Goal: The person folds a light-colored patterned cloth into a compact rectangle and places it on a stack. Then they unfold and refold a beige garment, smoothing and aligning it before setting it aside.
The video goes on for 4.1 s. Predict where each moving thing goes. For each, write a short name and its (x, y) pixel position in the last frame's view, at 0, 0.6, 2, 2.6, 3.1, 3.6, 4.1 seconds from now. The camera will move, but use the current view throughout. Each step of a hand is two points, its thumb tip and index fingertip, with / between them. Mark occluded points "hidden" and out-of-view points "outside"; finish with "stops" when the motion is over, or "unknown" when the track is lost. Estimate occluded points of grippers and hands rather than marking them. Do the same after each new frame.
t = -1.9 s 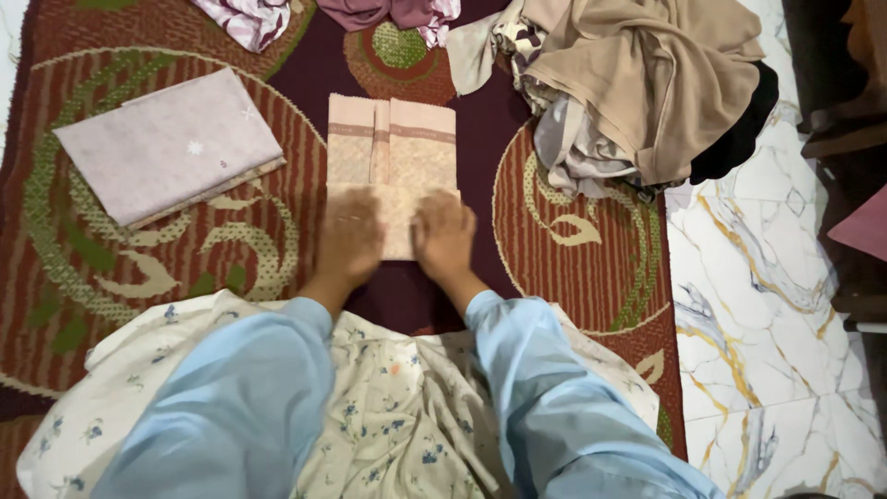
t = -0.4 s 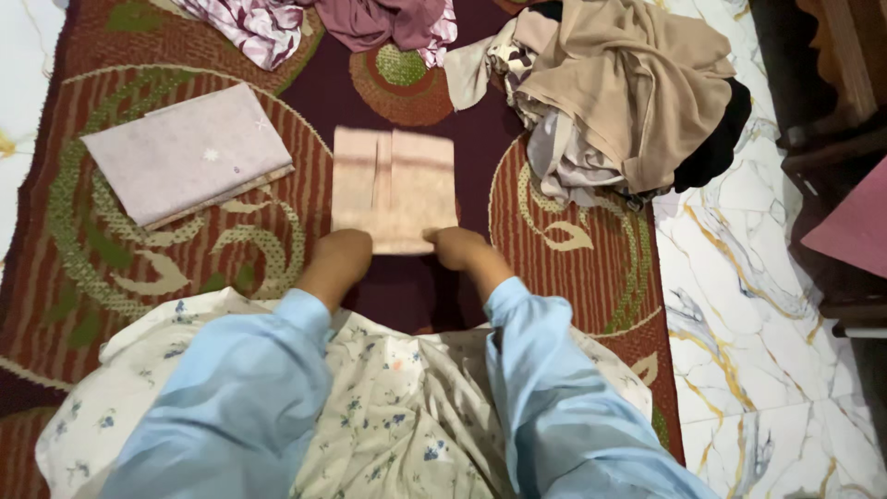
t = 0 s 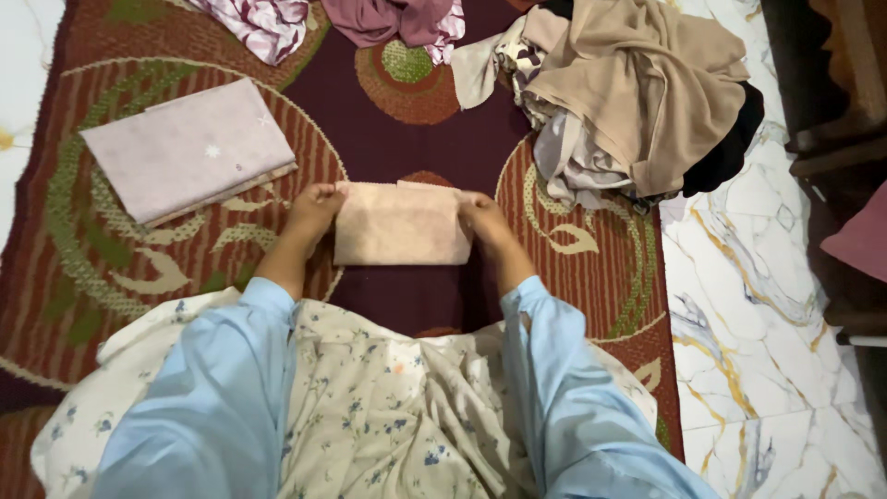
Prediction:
peach patterned cloth with striped border: (402, 223) (398, 220) (401, 220) (409, 215) (393, 217) (372, 240) (373, 239)
left hand: (346, 188)/(342, 187) (342, 184)/(336, 186) (360, 199)/(330, 185) (412, 271)/(405, 263) (389, 200)/(392, 203) (250, 189)/(276, 212) (316, 231)/(302, 222)
right hand: (458, 206)/(455, 205) (458, 194)/(458, 199) (439, 202)/(456, 194) (434, 200)/(412, 194) (394, 226)/(400, 200) (448, 235)/(449, 220) (412, 243)/(422, 230)

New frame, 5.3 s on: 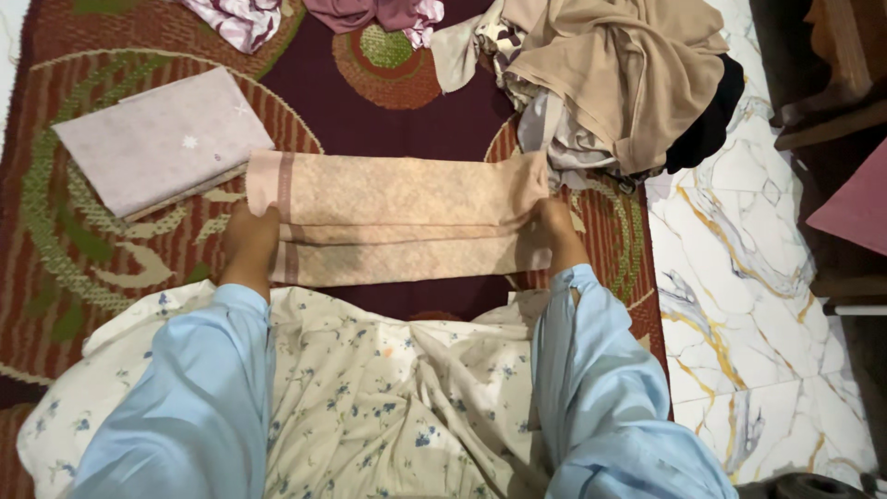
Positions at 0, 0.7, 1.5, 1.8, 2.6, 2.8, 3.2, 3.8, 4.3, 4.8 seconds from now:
peach patterned cloth with striped border: (399, 219) (393, 224) (395, 218) (397, 215) (408, 220) (413, 212) (397, 202) (423, 150) (427, 156) (425, 166)
left hand: (274, 209)/(255, 209) (274, 214)/(250, 207) (250, 164)/(242, 166) (238, 149)/(237, 154) (286, 209)/(270, 217) (304, 182)/(295, 173) (340, 11)/(330, 8) (434, 298)/(443, 254) (399, 261)/(408, 249) (395, 269)/(400, 265)
right hand: (530, 195)/(524, 198) (485, 190)/(522, 177) (539, 166)/(541, 177) (545, 154)/(548, 155) (530, 189)/(531, 178) (529, 201)/(529, 199) (518, 252)/(516, 239) (435, 264)/(429, 267) (453, 267)/(491, 246) (446, 289)/(437, 275)

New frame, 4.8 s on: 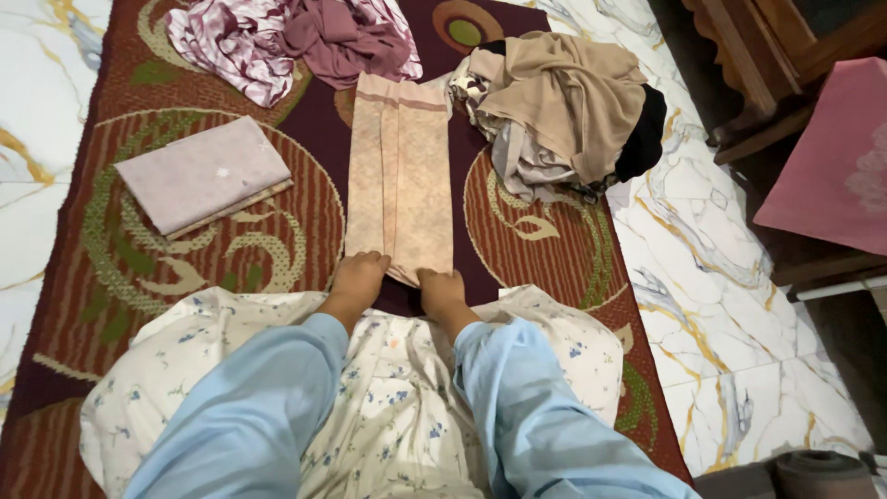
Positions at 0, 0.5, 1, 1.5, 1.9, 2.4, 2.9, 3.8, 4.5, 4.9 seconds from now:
peach patterned cloth with striped border: (399, 180) (400, 206) (396, 194) (399, 188) (395, 182) (400, 182) (401, 186) (400, 212) (399, 205) (397, 199)
left hand: (379, 271)/(384, 268) (364, 303)/(369, 298) (355, 221)/(353, 226) (352, 233)/(349, 236) (378, 243)/(366, 224) (405, 273)/(379, 226) (372, 257)/(373, 243) (356, 222)/(354, 229) (357, 226)/(351, 228) (392, 239)/(386, 219)
right hand: (427, 287)/(418, 277) (442, 302)/(452, 300) (443, 225)/(441, 227) (457, 227)/(450, 243) (431, 235)/(445, 220) (424, 243)/(436, 219) (434, 256)/(421, 235) (453, 222)/(449, 233) (452, 230)/(449, 241) (424, 235)/(430, 219)

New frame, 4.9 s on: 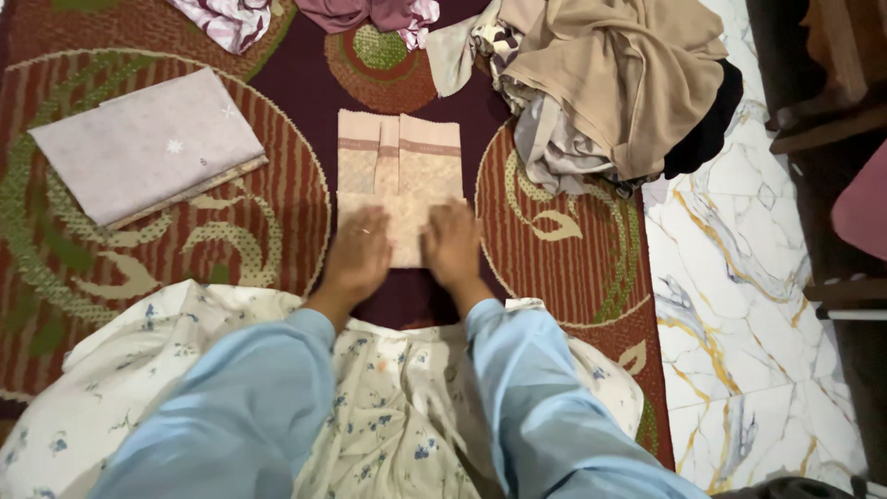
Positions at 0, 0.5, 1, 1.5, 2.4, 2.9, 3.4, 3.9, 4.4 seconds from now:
peach patterned cloth with striped border: (399, 190) (396, 189) (400, 196) (403, 253) (404, 232) stops
left hand: (388, 241)/(383, 216) (382, 237)/(372, 205) (382, 270)/(393, 244) (353, 290)/(350, 293) (347, 195)/(342, 201) (350, 200)/(341, 201) (339, 201)/(351, 205) (338, 194)/(344, 194) (331, 233)/(336, 245)
right hand: (427, 233)/(436, 213) (424, 230)/(434, 202) (421, 283)/(419, 235) (467, 283)/(457, 279) (464, 203)/(466, 213) (460, 200)/(467, 213) (468, 201)/(454, 209) (469, 196)/(466, 201) (468, 234)/(468, 242)

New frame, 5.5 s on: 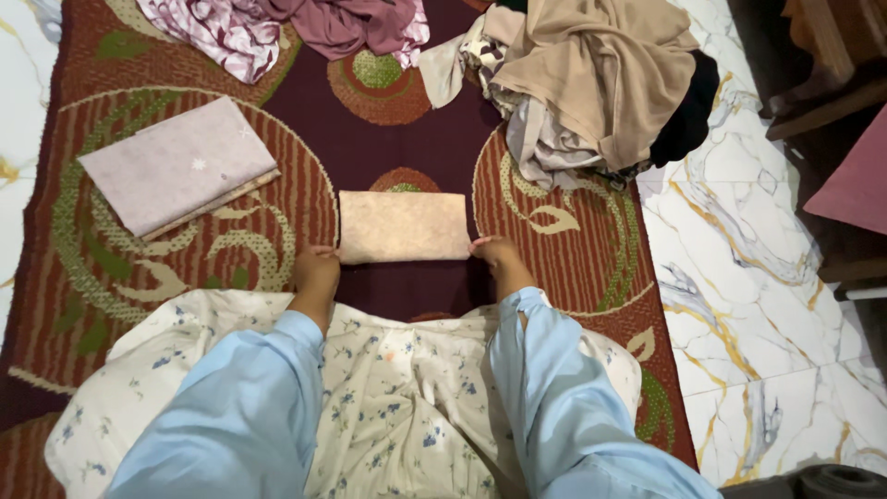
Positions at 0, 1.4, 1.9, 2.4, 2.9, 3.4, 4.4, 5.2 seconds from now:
peach patterned cloth with striped border: (403, 227) (404, 231) (400, 220) (398, 217) (394, 215) (375, 201) (148, 133) (147, 138)
left hand: (337, 253)/(332, 251) (331, 208)/(341, 226) (335, 192)/(341, 199) (398, 233)/(391, 206) (366, 220)/(341, 197) (331, 195)/(320, 190) (109, 166)/(110, 172) (118, 183)/(92, 195)
right hand: (466, 249)/(469, 245) (470, 200)/(463, 211) (461, 189)/(459, 193) (392, 236)/(395, 204) (431, 214)/(464, 200) (423, 189)/(421, 184) (218, 90)/(221, 99) (225, 90)/(232, 97)

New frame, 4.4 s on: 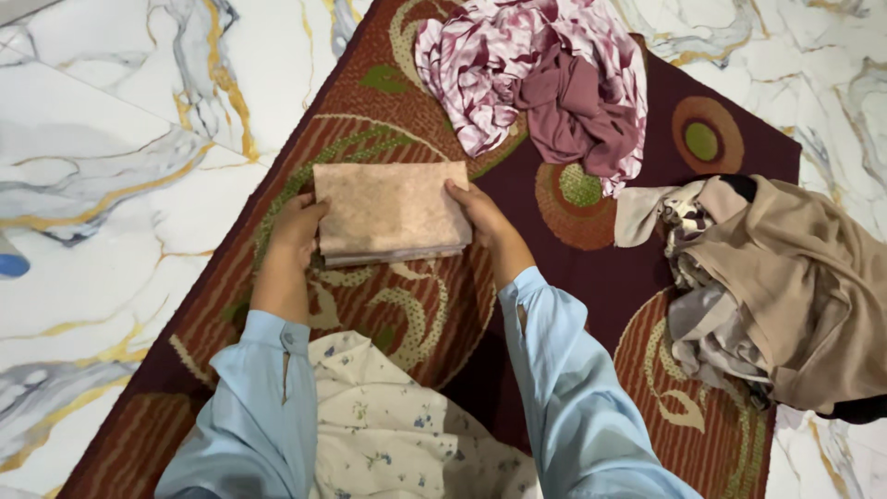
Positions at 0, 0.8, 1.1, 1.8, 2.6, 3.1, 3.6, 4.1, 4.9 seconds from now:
peach patterned cloth with striped border: (392, 208) (392, 213) (385, 216) (395, 210) (416, 226) stops
plain beige garment: (793, 288) (793, 288) (793, 288) (793, 288) (793, 288) (793, 288) (793, 288) (781, 267) (533, 406)
left hand: (325, 198)/(316, 196) (329, 218)/(299, 214) (321, 192)/(296, 186) (399, 212)/(378, 179) (456, 302)/(453, 260) (461, 326)/(461, 286) (519, 322)/(530, 275) (514, 327)/(515, 288) (492, 370)/(523, 352)
right hand: (448, 181)/(439, 182) (451, 181)/(445, 182) (370, 221)/(383, 184) (532, 249)/(545, 245) outside outside (882, 427)/(861, 412) (766, 335)/(757, 328) (619, 451)/(629, 416)

